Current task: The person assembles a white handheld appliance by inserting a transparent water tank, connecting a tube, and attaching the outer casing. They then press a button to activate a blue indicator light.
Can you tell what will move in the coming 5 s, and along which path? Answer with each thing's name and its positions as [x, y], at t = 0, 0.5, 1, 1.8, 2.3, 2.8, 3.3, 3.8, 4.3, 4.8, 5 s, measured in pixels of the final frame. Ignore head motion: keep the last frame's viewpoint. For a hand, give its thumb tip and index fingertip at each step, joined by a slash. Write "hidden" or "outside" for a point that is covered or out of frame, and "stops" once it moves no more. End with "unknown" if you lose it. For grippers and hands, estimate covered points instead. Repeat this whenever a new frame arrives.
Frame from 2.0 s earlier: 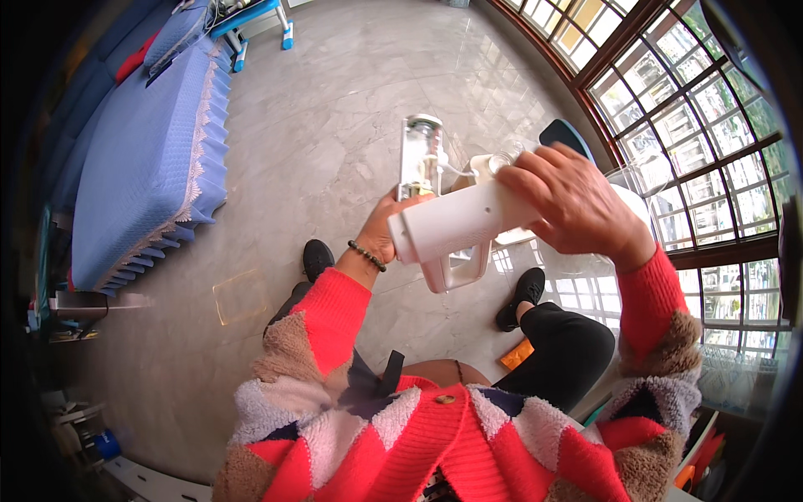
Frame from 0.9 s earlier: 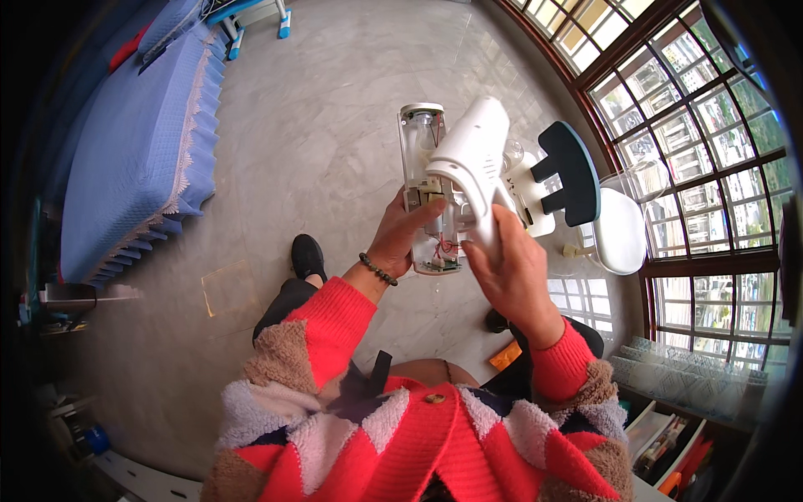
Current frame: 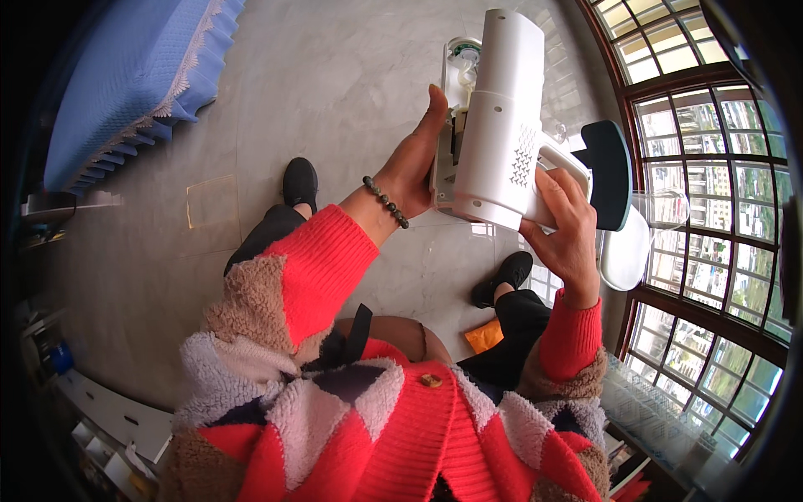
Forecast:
white plastic casing cover with handle: [504, 129] [496, 134] [490, 133] [480, 135] [482, 130] [485, 134] [476, 135] [474, 136] [481, 132] stops
left hand: [435, 81]/[491, 110] [437, 81]/[496, 113] [431, 80]/[490, 109] [406, 76]/[475, 101] [401, 78]/[465, 99] [396, 75]/[454, 89] [406, 82]/[473, 107] [430, 82]/[487, 107] [454, 86]/[492, 113] [499, 157]/[488, 106] [492, 168]/[485, 104]
right hand: [511, 224]/[530, 167] [500, 220]/[523, 167] [497, 217]/[516, 171] [495, 220]/[516, 174] [493, 218]/[516, 174] [496, 227]/[523, 176] [492, 226]/[511, 177] [491, 222]/[506, 174] [492, 222]/[503, 173] [490, 214]/[502, 173] [491, 209]/[505, 170]

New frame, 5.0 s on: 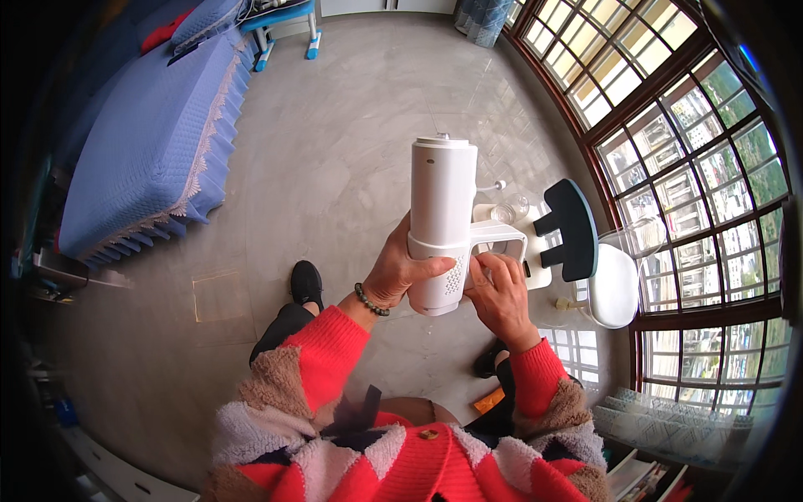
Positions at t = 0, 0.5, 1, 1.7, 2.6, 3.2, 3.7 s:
white plastic casing cover with handle: [445, 232] [404, 221] [411, 233] [396, 241] [420, 252] [474, 283] [468, 288]
white spray gun body with tube: [429, 226] [416, 212] [423, 217] [408, 225] [426, 227] [470, 268] [461, 275]
left hand: [451, 260]/[443, 207] [375, 223]/[407, 181] [359, 232]/[381, 176] [368, 273]/[398, 190] [415, 287]/[424, 227] [444, 313]/[456, 259] [452, 323]/[451, 272]
right hand: [466, 289]/[468, 256] [548, 244]/[521, 227] [487, 304]/[527, 251] [460, 324]/[503, 259] [538, 299]/[548, 221] [487, 294]/[505, 246] [501, 262]/[498, 246]

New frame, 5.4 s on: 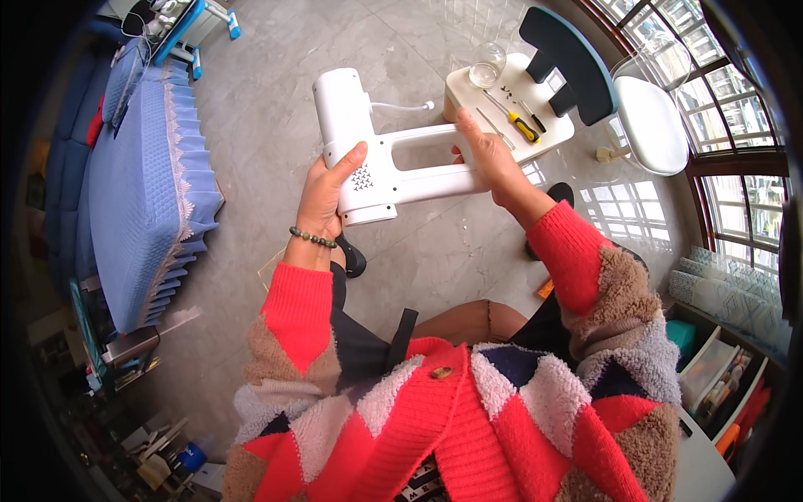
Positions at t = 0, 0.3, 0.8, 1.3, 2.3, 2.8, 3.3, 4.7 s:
white plastic casing cover with handle: [359, 151] [353, 147] [358, 157] [352, 155] [378, 144] [384, 137] [380, 139] [442, 208]
white spray gun body with tube: [356, 151] [351, 147] [356, 163] [350, 163] [365, 143] [371, 129] [368, 127] [434, 166]
left hand: [361, 146]/[361, 141] [356, 142]/[359, 137] [355, 144]/[364, 142] [340, 138]/[353, 133] [392, 155]/[375, 135] [407, 174]/[364, 133] [409, 173]/[359, 131] [436, 223]/[405, 166]
right hand: [461, 108]/[450, 147] [469, 102]/[448, 142] [456, 109]/[449, 142] [471, 87]/[458, 114] [426, 212]/[422, 160] [421, 208]/[427, 162] [425, 199]/[424, 154] [434, 199]/[436, 172]

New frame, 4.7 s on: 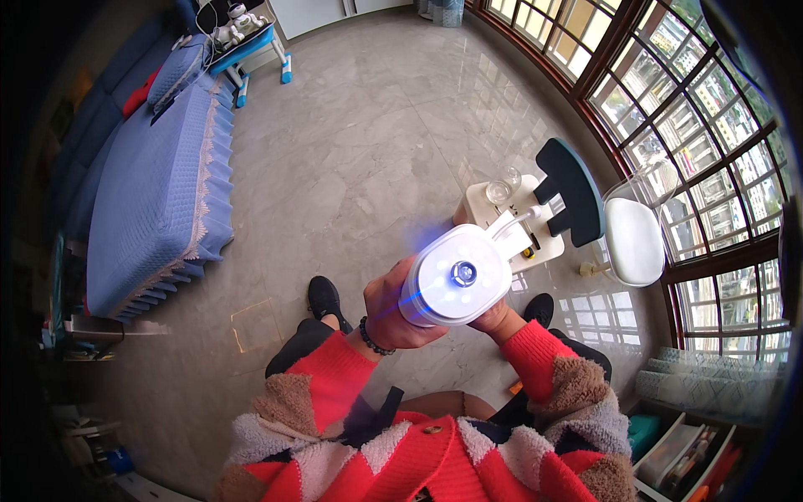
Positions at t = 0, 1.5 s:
white plastic casing cover with handle: [449, 305] [433, 259]
white spray gun body with tube: [449, 270] [426, 238]
left hand: [444, 316]/[434, 267] [446, 296]/[414, 240]

